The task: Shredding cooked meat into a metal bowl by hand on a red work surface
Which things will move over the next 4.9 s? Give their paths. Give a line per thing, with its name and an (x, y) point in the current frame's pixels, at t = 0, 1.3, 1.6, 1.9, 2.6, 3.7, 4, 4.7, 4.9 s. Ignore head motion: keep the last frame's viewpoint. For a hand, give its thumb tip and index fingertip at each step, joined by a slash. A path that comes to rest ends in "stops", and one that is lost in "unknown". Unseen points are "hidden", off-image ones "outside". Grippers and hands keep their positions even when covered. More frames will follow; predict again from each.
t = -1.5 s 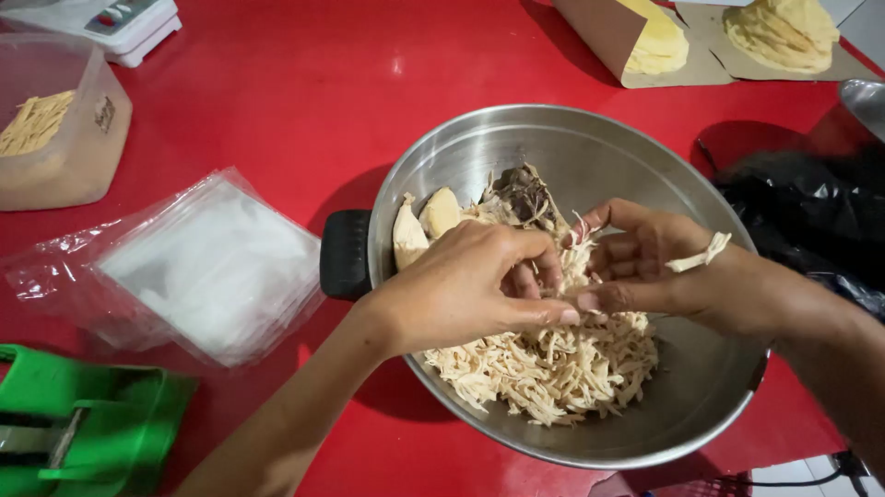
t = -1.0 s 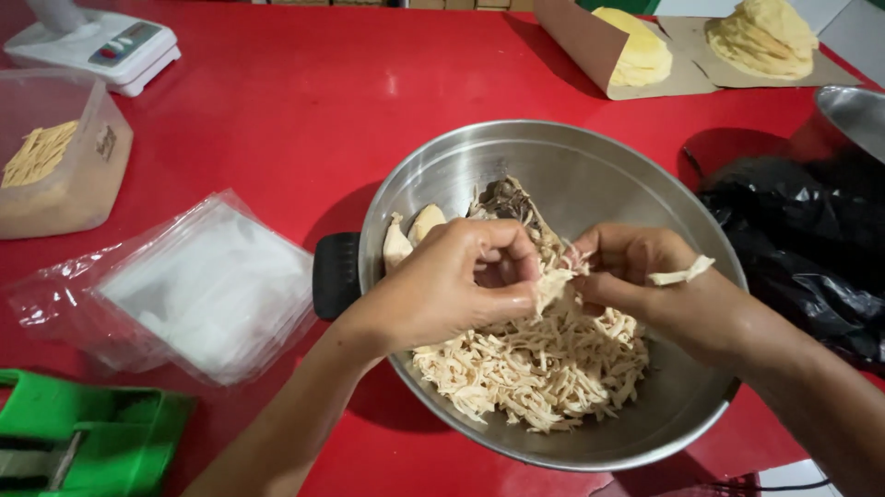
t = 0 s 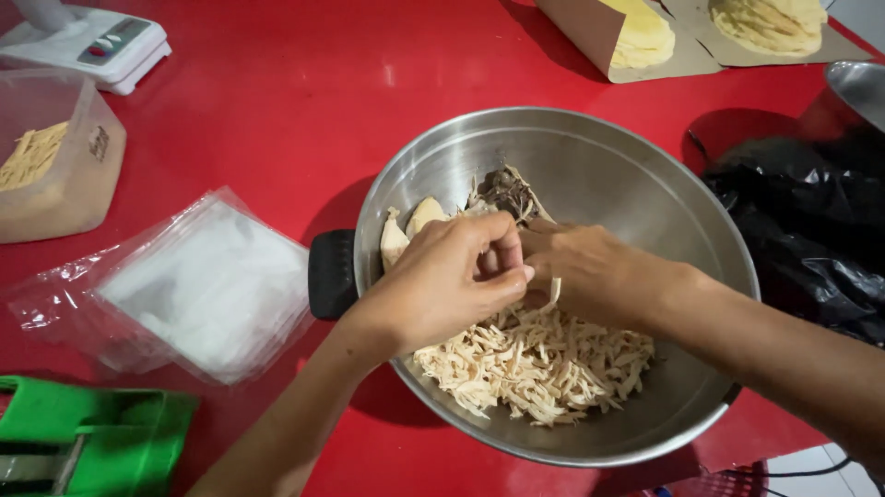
small piece of cooked chicken: (528, 276) (527, 238) (526, 226) (534, 236) hidden (537, 227) hidden hidden hidden
left hand: (525, 280)/(513, 287) (522, 235)/(512, 235) (518, 233)/(516, 234) (532, 267)/(522, 271) (548, 279)/(545, 286) (534, 232)/(525, 248) (526, 282)/(512, 283) (495, 219)/(504, 209) (491, 217)/(500, 213)
right hand: (541, 288)/(531, 294) (542, 210)/(539, 220) (525, 239)/(522, 242) (539, 236)/(538, 245) (547, 272)/(535, 276) (555, 230)/(552, 205) (575, 361)/(550, 291) (618, 291)/(593, 270) (603, 335)/(585, 319)

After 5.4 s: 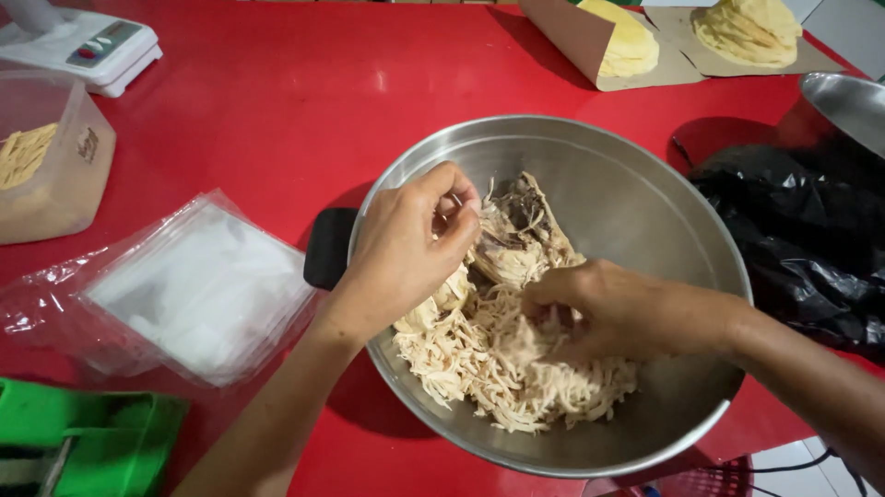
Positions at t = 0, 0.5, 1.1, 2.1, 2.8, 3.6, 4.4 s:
left hand: (468, 211)/(468, 221) (486, 213)/(450, 244) (473, 195)/(453, 212) (465, 191)/(455, 200) (512, 233)/(522, 197) (500, 262)/(518, 246) (500, 253)/(492, 204)
right hand: (558, 356)/(540, 334) (529, 305)/(545, 312) (441, 283)/(454, 213) (421, 303)/(446, 278) (507, 263)/(491, 238) (520, 236)/(523, 213) (548, 216)/(536, 184)

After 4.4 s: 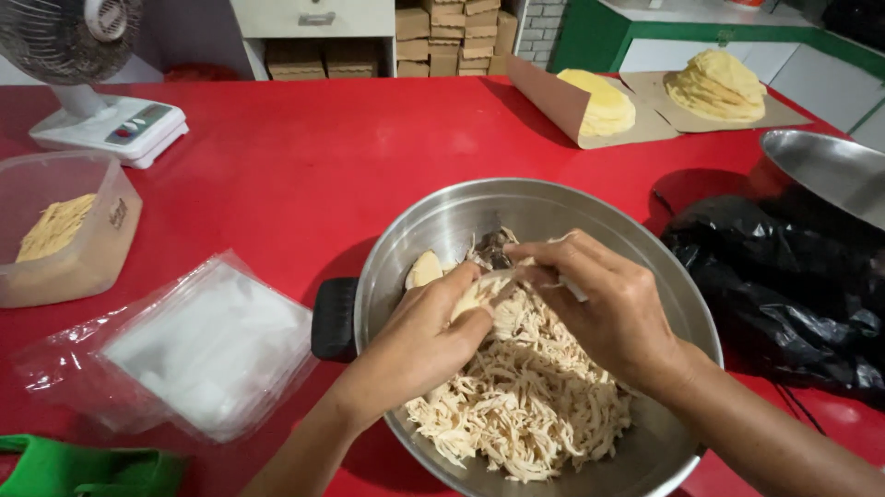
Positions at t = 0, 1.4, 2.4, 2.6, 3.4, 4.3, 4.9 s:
long chunk of cooked chicken: (473, 300) (439, 310) stops
left hand: (484, 308)/(479, 263) (507, 286)/(493, 273) (485, 285)/(474, 274) (477, 299)/(478, 280) (508, 294)/(490, 288) (495, 281)/(486, 281) (492, 286)/(490, 283)
right hand: (525, 275)/(512, 247) (500, 290)/(498, 281) (498, 290)/(502, 279) (502, 297)/(505, 290) (508, 283)/(503, 275) (496, 292)/(497, 283) (517, 273)/(508, 253)

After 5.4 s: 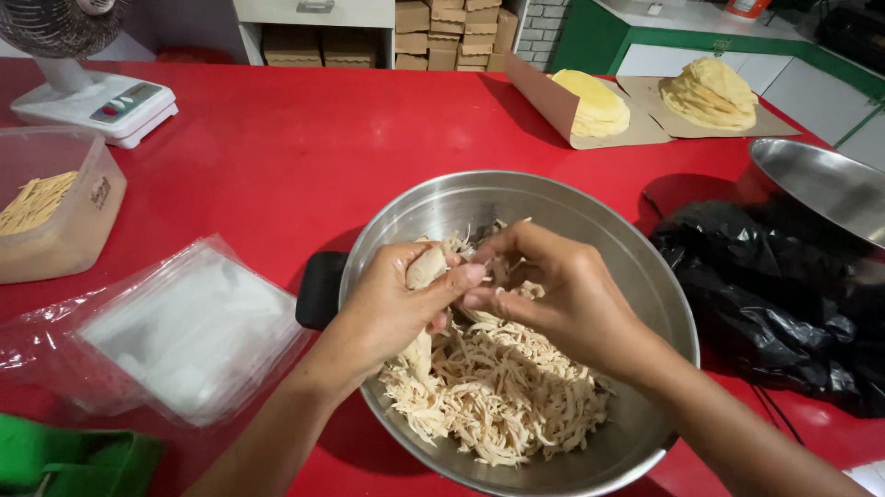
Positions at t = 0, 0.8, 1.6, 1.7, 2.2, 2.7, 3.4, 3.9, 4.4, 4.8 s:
long chunk of cooked chicken: (422, 304) (437, 342) (446, 313) (446, 312) (450, 302) (449, 306) (452, 309) (429, 312) stops
left hand: (479, 268)/(468, 277) (476, 326)/(499, 279) (481, 298)/(503, 285) (483, 293)/(486, 254) (468, 307)/(475, 312) (466, 309)/(477, 314) (472, 307)/(462, 321) (484, 276)/(491, 271) (491, 285)/(481, 276) (486, 295)/(481, 276)
right hand: (473, 296)/(472, 258) (474, 306)/(461, 279) (520, 250)/(522, 242) (537, 228)/(544, 217) (486, 291)/(484, 278) (490, 292)/(489, 274) (503, 268)/(517, 263) (525, 246)/(521, 245) (501, 263)/(502, 255) (498, 272)/(500, 272)

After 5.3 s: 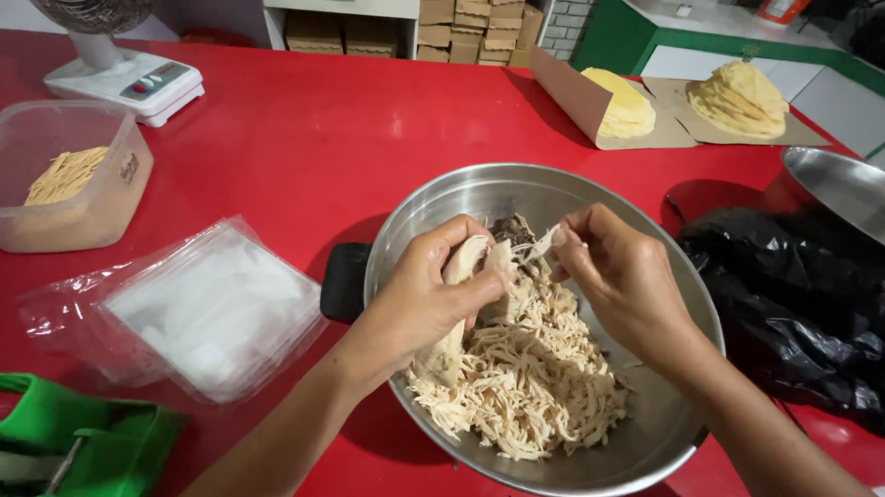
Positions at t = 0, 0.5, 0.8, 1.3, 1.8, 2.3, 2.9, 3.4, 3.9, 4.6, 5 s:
left hand: (511, 274)/(497, 265) (513, 274)/(507, 277) (510, 266)/(493, 278) (490, 279)/(479, 288) (515, 275)/(514, 271) (519, 275)/(514, 269) (498, 270)/(492, 255) (486, 270)/(490, 251) (523, 280)/(519, 282) (516, 278)/(515, 286) (515, 270)/(516, 281)
right hand: (557, 235)/(561, 252) (522, 277)/(531, 272) (553, 257)/(553, 259) (566, 248)/(538, 245) (528, 278)/(534, 272) (518, 279)/(532, 265) (561, 237)/(564, 246) (567, 241)/(576, 247) (524, 289)/(544, 263) (529, 282)/(537, 279) (546, 251)/(528, 271)

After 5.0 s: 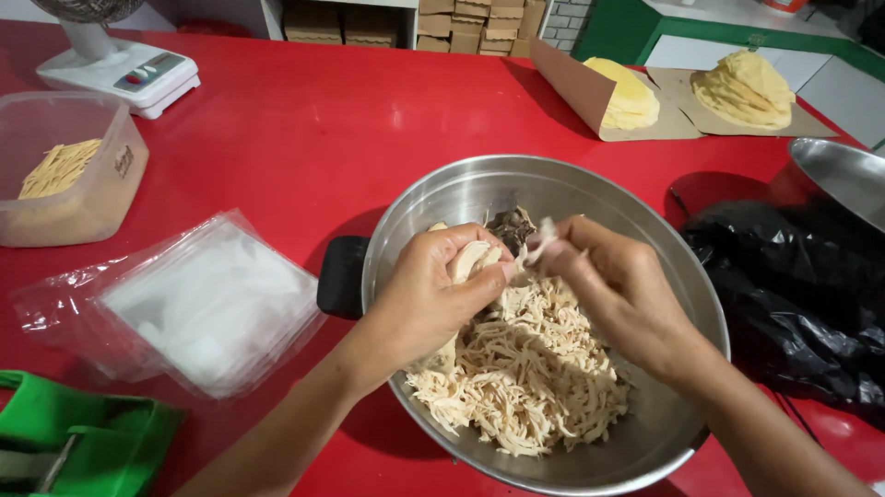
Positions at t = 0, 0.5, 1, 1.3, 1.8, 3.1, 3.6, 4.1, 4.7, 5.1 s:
long chunk of cooked chicken: (454, 295) (449, 291) (466, 282) (452, 292) (446, 311) (446, 310) (445, 309) (444, 307) (446, 313) (451, 310)
left hand: (516, 266)/(517, 277) (508, 267)/(511, 270) (511, 278)/(499, 289) (511, 268)/(512, 272) (493, 271)/(511, 253) (512, 268)/(513, 264) (535, 274)/(514, 278) (508, 281)/(502, 271) (523, 275)/(508, 281) (517, 281)/(509, 284)
right hand: (547, 247)/(529, 267) (574, 243)/(583, 241) (524, 279)/(532, 276) (562, 253)/(528, 234) (538, 259)/(525, 272) (536, 263)/(538, 255) (527, 277)/(527, 278) (553, 259)/(545, 269) (531, 273)/(534, 257) (523, 283)/(540, 260)

